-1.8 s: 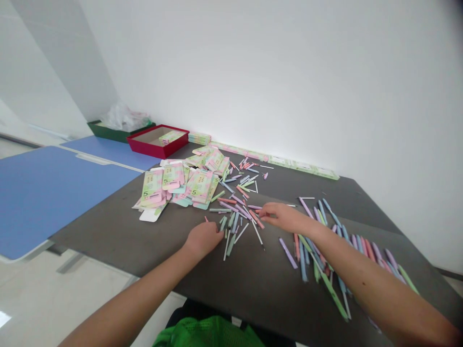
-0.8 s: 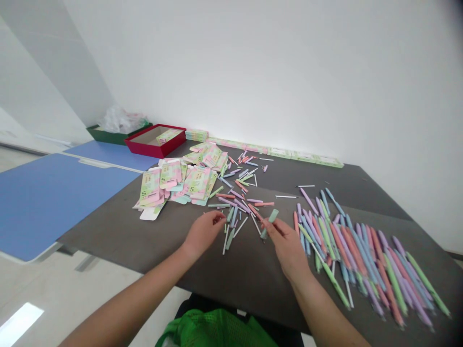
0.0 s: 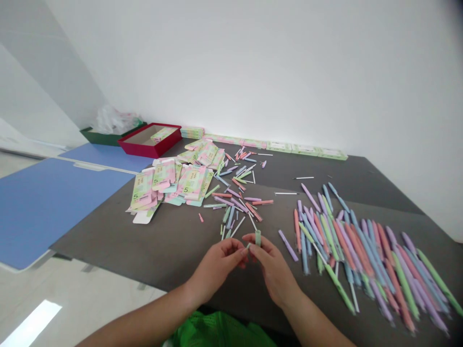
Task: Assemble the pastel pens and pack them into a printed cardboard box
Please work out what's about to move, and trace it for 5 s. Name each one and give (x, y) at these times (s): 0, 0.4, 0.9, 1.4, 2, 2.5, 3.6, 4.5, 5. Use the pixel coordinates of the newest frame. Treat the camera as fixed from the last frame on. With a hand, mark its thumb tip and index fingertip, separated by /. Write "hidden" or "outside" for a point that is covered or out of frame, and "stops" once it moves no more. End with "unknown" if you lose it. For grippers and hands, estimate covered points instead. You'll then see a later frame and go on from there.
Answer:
green pen barrel: (258, 239) (273, 235) (274, 234) (276, 235) (272, 238) (272, 232) (277, 230) (275, 231) (275, 226)
small green pen plunger: (247, 247) (255, 241) (256, 240) (257, 239) (258, 246) (258, 235) (260, 233) (259, 224) (248, 214)
left hand: (248, 248)/(246, 255) (232, 222)/(234, 223) (226, 208)/(225, 213) (250, 222)/(248, 227) (259, 231)/(258, 236) (263, 240)/(260, 241) (259, 234)/(258, 233) (262, 224)/(263, 227) (246, 212)/(247, 214)
right hand: (251, 246)/(246, 242) (259, 236)/(255, 239) (261, 234)/(257, 236) (263, 233)/(257, 232) (258, 240)/(262, 222) (260, 233)/(259, 226) (265, 229)/(268, 223) (268, 229)/(264, 221) (276, 224)/(267, 217)

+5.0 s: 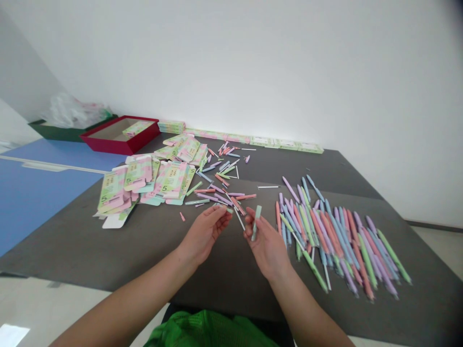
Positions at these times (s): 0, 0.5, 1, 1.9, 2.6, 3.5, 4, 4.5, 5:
green pen barrel: (256, 221) (245, 224) (242, 225) (235, 228) (243, 224) (252, 220) (250, 223) (245, 230) (261, 223)
green pen front section: (207, 241) (207, 241) (207, 241) (207, 241) (207, 241) (207, 241) (208, 228) (231, 242) (245, 231)
white ink refill: (200, 246) (200, 246) (200, 246) (200, 246) (200, 246) (200, 246) (200, 246) (201, 233) (194, 241)
small green pen plunger: (229, 210) (229, 215) (231, 218) (227, 226) hidden hidden hidden hidden hidden
left hand: (227, 208)/(228, 211) (228, 212)/(227, 215) (229, 216)/(229, 218) (215, 232)/(219, 235) (218, 208)/(225, 196) (205, 223)/(203, 227) (210, 235)/(205, 242) (214, 241)/(210, 246) (190, 247)/(188, 254)
right hand: (257, 219)/(249, 212) (242, 229)/(235, 222) (240, 230)/(233, 222) (242, 233)/(230, 222) (239, 230)/(234, 222) (247, 225)/(244, 218) (243, 229)/(241, 224) (235, 233)/(234, 238) (251, 224)/(248, 228)

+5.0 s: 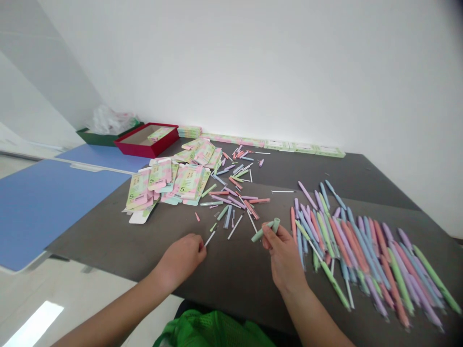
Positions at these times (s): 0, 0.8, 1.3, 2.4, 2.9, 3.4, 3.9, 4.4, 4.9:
green pen barrel: (275, 227) (275, 230) (297, 220) (297, 219) (283, 225) (281, 225) (278, 225) (275, 225) (268, 226)
green pen front section: (260, 233) (261, 235) (281, 224) (281, 222) (269, 230) (267, 230) (266, 230) (263, 233) (259, 237)
white ink refill: (209, 240) (263, 237) (288, 222) (289, 220) (280, 231) (279, 235) (278, 240) (253, 198) (261, 201)
left hand: (204, 246)/(202, 252) (254, 230)/(257, 232) (269, 192)/(271, 195) (272, 189)/(270, 186) (270, 191)/(269, 196) (274, 199)/(271, 204) (274, 214)/(274, 219) (243, 179)/(245, 183) (250, 182)/(252, 186)
right hand: (265, 227)/(261, 231) (262, 232)/(258, 228) (286, 217)/(281, 215) (287, 215)/(279, 216) (270, 222)/(267, 227) (268, 223)/(266, 229) (267, 225)/(263, 229) (264, 225)/(259, 223) (259, 227)/(255, 229)

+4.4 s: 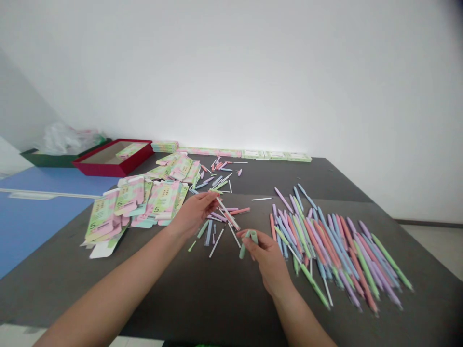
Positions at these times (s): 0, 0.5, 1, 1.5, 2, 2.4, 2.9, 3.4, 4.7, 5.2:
green pen barrel: (254, 237) (248, 239) (248, 240) (249, 239) (251, 238) (249, 234) (244, 236) (245, 236) (242, 254) (239, 247)
green pen front section: (243, 248) (240, 252) (240, 251) (239, 250) (240, 249) (222, 209) (219, 203) (237, 225) (233, 232) (230, 228)
white ink refill: (228, 214) (234, 217) (243, 227) (244, 227) (245, 224) (244, 220) (235, 224) hidden hidden hidden
left hand: (219, 194)/(221, 197) (225, 197)/(228, 200) (241, 213)/(242, 218) (244, 215)/(246, 220) (245, 237)/(250, 236) (215, 199)/(218, 200) (210, 194)/(213, 194) (234, 217)/(237, 216) (235, 226)/(239, 224) (230, 226)/(235, 224)
right hand: (244, 239)/(239, 237) (239, 241)/(236, 244) (240, 241)/(238, 246) (239, 240)/(236, 243) (240, 238)/(236, 233) (246, 236)/(238, 234) (241, 238)/(236, 246) (242, 238)/(238, 241) (241, 245)/(236, 261) (240, 245)/(233, 256)

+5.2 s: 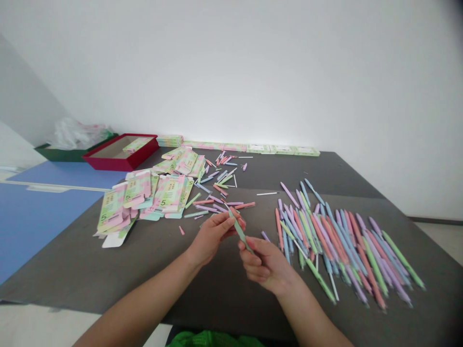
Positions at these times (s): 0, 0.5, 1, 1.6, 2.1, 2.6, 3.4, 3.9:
green pen barrel: (245, 241) (245, 242) (246, 242) (246, 238) (250, 248) (251, 255) (253, 249) (249, 251)
green pen front section: (235, 222) (235, 224) (235, 225) (236, 226) stops
left hand: (236, 219)/(241, 218) (238, 223)/(243, 223) (236, 221)/(241, 221) (237, 222)/(241, 222) (240, 225)/(244, 225) (243, 228)/(245, 227) (231, 217)/(236, 215) (234, 220)/(239, 218)
right hand: (245, 239)/(239, 249) (245, 239)/(241, 254) (246, 236)/(242, 247) (245, 239)/(243, 242) (247, 241)/(240, 250) (247, 246)/(245, 251) (269, 259)/(253, 239) (253, 266)/(248, 244)

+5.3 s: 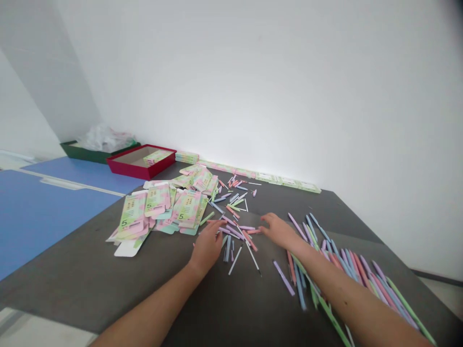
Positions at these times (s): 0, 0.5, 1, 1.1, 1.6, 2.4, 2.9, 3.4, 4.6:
pile of flat printed boxes: (161, 209) (161, 209) (161, 209) (161, 209) (162, 210) (153, 212) (146, 215) stops
bunch of loose pastel pen parts: (233, 196) (230, 197) (228, 203) (230, 205) (230, 209) (228, 207) (227, 212) (227, 211) (232, 213)
left hand: (223, 232)/(231, 221) (217, 239)/(225, 224) (217, 243)/(225, 228) (218, 242)/(225, 227) (210, 229)/(207, 220) (210, 226)/(206, 218) (210, 225)/(204, 217) (209, 223)/(205, 215) (208, 221)/(209, 213)
right hand: (261, 226)/(260, 219) (235, 184)/(234, 181) (229, 195)/(227, 192) (230, 196)/(228, 195) (212, 193)/(211, 188) (219, 198)/(216, 195) (221, 204)/(221, 204) (214, 197)/(214, 197) (248, 215)/(244, 208)

